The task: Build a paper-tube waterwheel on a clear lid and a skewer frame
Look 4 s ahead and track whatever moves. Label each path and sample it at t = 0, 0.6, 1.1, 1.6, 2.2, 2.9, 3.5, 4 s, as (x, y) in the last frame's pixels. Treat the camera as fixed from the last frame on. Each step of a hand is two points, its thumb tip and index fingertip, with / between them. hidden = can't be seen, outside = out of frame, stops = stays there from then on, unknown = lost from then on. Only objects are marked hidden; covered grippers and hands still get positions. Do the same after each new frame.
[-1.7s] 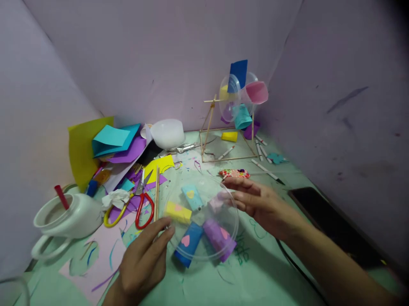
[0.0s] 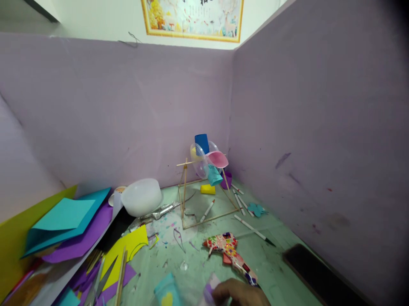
thick wooden skewer: (121, 279) (121, 279) (121, 279) (121, 279) (121, 279) (121, 279) (121, 279) outside

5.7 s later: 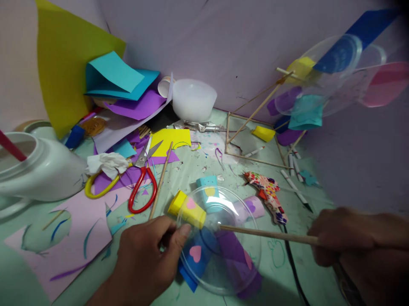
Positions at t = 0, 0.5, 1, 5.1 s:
left hand: (186, 226)/(170, 246) (187, 226)/(173, 249) (207, 257)/(210, 245) (193, 237)/(183, 248)

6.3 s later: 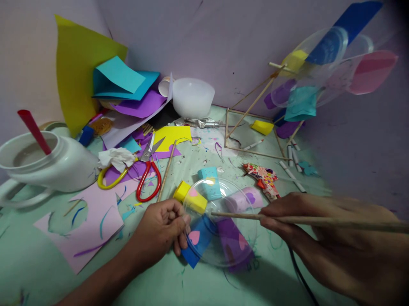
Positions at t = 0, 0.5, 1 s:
thick wooden skewer: (295, 220) (296, 227) (290, 241)
right hand: (265, 213)/(266, 216) (269, 222)/(255, 223) (261, 228)/(255, 238)

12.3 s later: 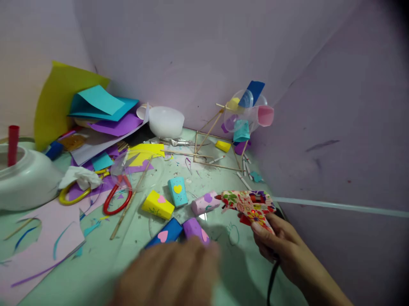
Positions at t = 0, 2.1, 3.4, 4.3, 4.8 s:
floral-patterned hot glue gun: (249, 206) (234, 209) (234, 218) (232, 216) (204, 182)
right hand: (249, 221)/(250, 232) (229, 223)/(227, 215) (234, 234)/(226, 225) (235, 232)/(229, 227) (208, 195)/(198, 186)

